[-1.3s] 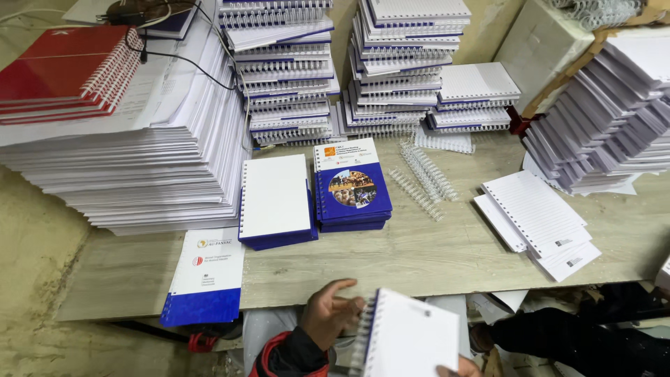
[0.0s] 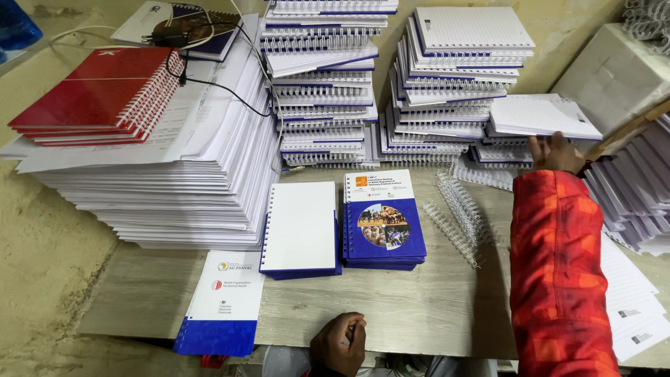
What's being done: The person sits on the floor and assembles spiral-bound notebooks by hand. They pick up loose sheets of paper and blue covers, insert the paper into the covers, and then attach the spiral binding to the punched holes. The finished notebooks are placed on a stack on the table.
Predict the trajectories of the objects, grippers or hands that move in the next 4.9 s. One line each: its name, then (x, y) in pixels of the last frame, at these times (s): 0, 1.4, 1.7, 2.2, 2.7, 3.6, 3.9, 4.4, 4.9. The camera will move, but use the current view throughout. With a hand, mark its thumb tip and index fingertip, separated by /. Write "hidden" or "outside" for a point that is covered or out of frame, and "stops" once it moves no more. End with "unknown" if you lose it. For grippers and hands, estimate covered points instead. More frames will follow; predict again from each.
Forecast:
block of punched lined paper: (623, 278) (637, 282) (422, 368) (424, 353) (366, 369) outside outside outside (411, 327)
white and blue logo sheet: (223, 302) (223, 302) (223, 302) (223, 302) (223, 302) (263, 254) (385, 353) outside (411, 318)
left hand: (361, 328)/(363, 325) outside (403, 367)/(402, 348) (386, 355)/(390, 340) (360, 374)/(364, 355) outside/(372, 364) (349, 371)/(374, 372) outside/(367, 371) (376, 339)/(375, 321)
right hand: (555, 133)/(558, 141) (613, 352)/(615, 334) outside (444, 356)/(438, 347) (410, 332)/(419, 309) (305, 284)/(306, 283) outside outside (424, 335)/(427, 317)

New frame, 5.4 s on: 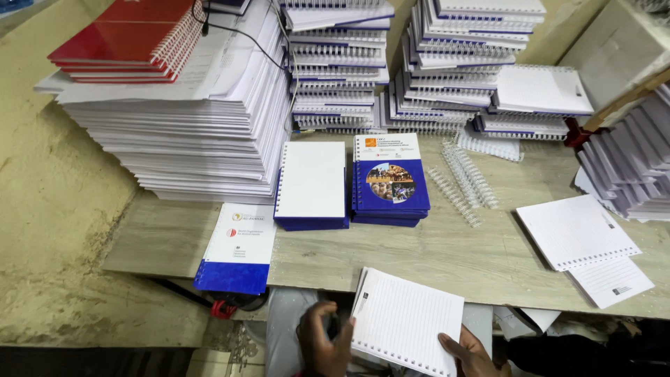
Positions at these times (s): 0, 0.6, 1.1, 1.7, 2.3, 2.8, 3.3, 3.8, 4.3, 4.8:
block of punched lined paper: (406, 319) (407, 267) (388, 271) (385, 278) (388, 279) (388, 277) (393, 278) (394, 278) (396, 279) (400, 288)
white wire spiral binding: (453, 197) (453, 197) (453, 197) (443, 288) (399, 322) (397, 318) (399, 317) (397, 317) (401, 314) (392, 331)
left hand: (366, 335)/(346, 315) (369, 272)/(366, 266) (354, 308)/(358, 307) (360, 311)/(363, 311) (360, 314)/(363, 312) (365, 321)/(364, 313) (369, 315)/(369, 311) (367, 309)/(365, 316) (371, 317)/(363, 320) (365, 314)/(372, 335)
right hand: (442, 343)/(437, 324) (442, 282)/(440, 275) (444, 263)/(442, 258) (414, 304)/(414, 320) (376, 341)/(371, 351) (380, 326)/(377, 334) (427, 309)/(419, 305) (441, 308)/(435, 329) (448, 303)/(437, 340) (389, 343)/(389, 306)

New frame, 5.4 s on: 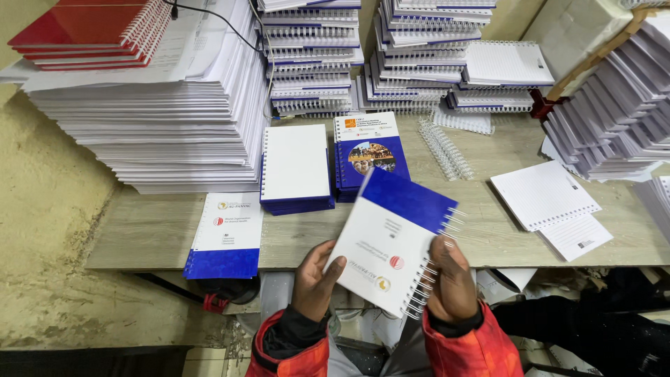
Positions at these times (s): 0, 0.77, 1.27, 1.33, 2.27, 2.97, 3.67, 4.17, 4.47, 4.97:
block of punched lined paper: (392, 243) (389, 246) (373, 255) (373, 255) (373, 255) (373, 255) (373, 255) (407, 258) (374, 267) (370, 266)
white wire spiral binding: (432, 264) (392, 287) (392, 285) (392, 285) (392, 285) (392, 285) (392, 285) (418, 298) (406, 286) (402, 274)
white-faced punched back cover: (295, 161) (295, 161) (295, 166) (295, 166) (318, 171) (429, 185) (474, 242) (512, 258) (525, 260) (457, 279)
blue front cover with round photo: (371, 150) (371, 150) (370, 157) (368, 157) (361, 209) (416, 240) hidden hidden hidden hidden
left hand: (343, 268)/(340, 256) (317, 215)/(316, 192) (315, 203)/(315, 195) (314, 202)/(315, 197) (325, 215)/(331, 210) (388, 213)/(381, 184) (352, 277)/(351, 306) (392, 303)/(392, 302) (389, 315)/(392, 310) (400, 308)/(398, 308)
right hand: (441, 249)/(439, 262) (381, 261)/(381, 237) (378, 197)/(371, 184) (379, 198)/(372, 187) (398, 214)/(406, 209) (449, 211)/(454, 186) (474, 262)/(475, 268) (510, 281)/(506, 285) (523, 286)/(528, 281) (473, 295)/(475, 289)

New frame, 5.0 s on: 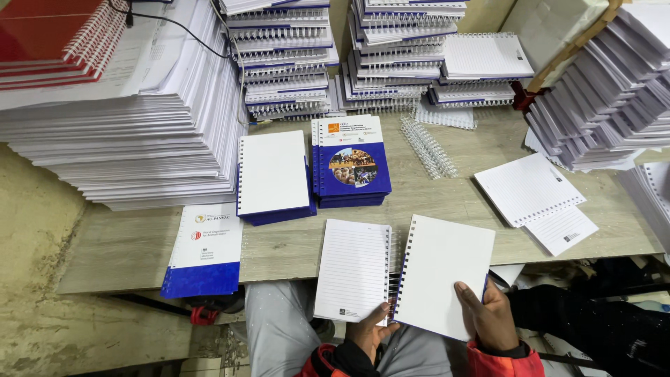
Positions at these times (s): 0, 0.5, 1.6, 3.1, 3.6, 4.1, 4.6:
block of punched lined paper: (353, 271) (353, 272) (396, 259) (495, 50) (489, 50) stops
white wire spiral binding: (389, 274) (392, 276) (405, 301) (497, 74) (492, 72) stops
block of punched lined paper: (529, 188) (529, 188) (529, 188) (529, 188) (531, 178) (567, 169) (519, 272)
left hand: (388, 309)/(387, 308) (389, 312)/(386, 302) (350, 294)/(316, 276) (346, 265)/(360, 271) (361, 271)/(364, 273) (360, 277)/(362, 277) (440, 289)/(452, 272)
right hand: (460, 293)/(462, 286) (451, 293)/(453, 293) (402, 300)/(396, 298) (511, 64)/(517, 76) (494, 233)/(526, 210) (578, 186)/(582, 189) (532, 302)/(530, 283)

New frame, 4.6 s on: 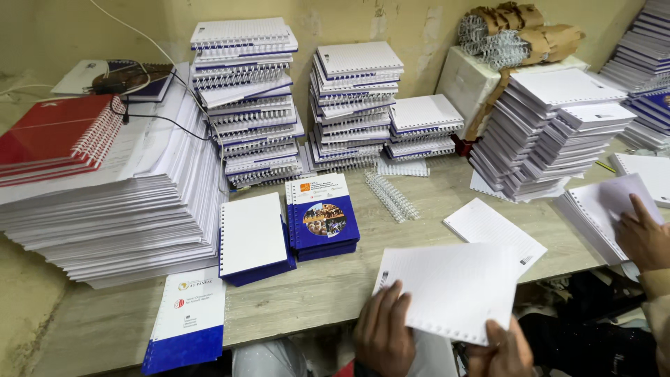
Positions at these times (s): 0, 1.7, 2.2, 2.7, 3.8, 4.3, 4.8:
block of punched lined paper: (450, 290) (340, 282) (334, 296) (330, 308) (339, 258) (339, 270) (343, 316)
white and blue logo sheet: (187, 317) (187, 317) (185, 311) (172, 290) (352, 270) (351, 282) hidden
left hand: (398, 318)/(409, 303) (330, 316)/(331, 312) unknown
right hand: (493, 325)/(491, 308) (369, 299)/(377, 286) (188, 373)/(184, 344) (222, 299)/(220, 300) (369, 282)/(368, 268) (366, 288)/(363, 289) (390, 327)/(381, 321)

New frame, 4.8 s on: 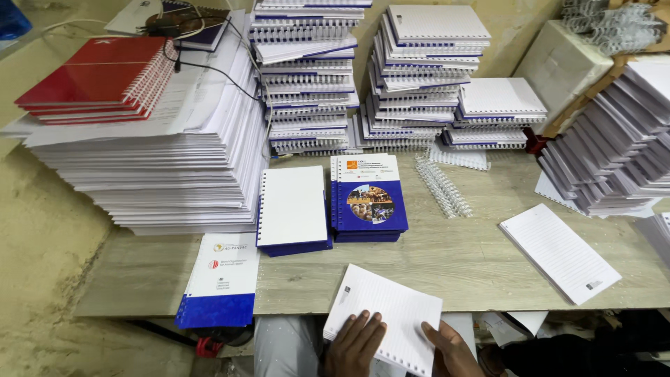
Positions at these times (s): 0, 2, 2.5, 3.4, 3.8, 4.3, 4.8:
block of punched lined paper: (385, 317) hidden (379, 296) (375, 293) stops
white wire spiral binding: (459, 158) (504, 177) (395, 344) (388, 333) (381, 329) stops
right hand: (425, 330)/(414, 319) (495, 187)/(500, 200) (374, 361)/outside (373, 332)/(366, 334) (365, 336)/(367, 352) (422, 319)/(415, 319) (425, 308)/(437, 345)

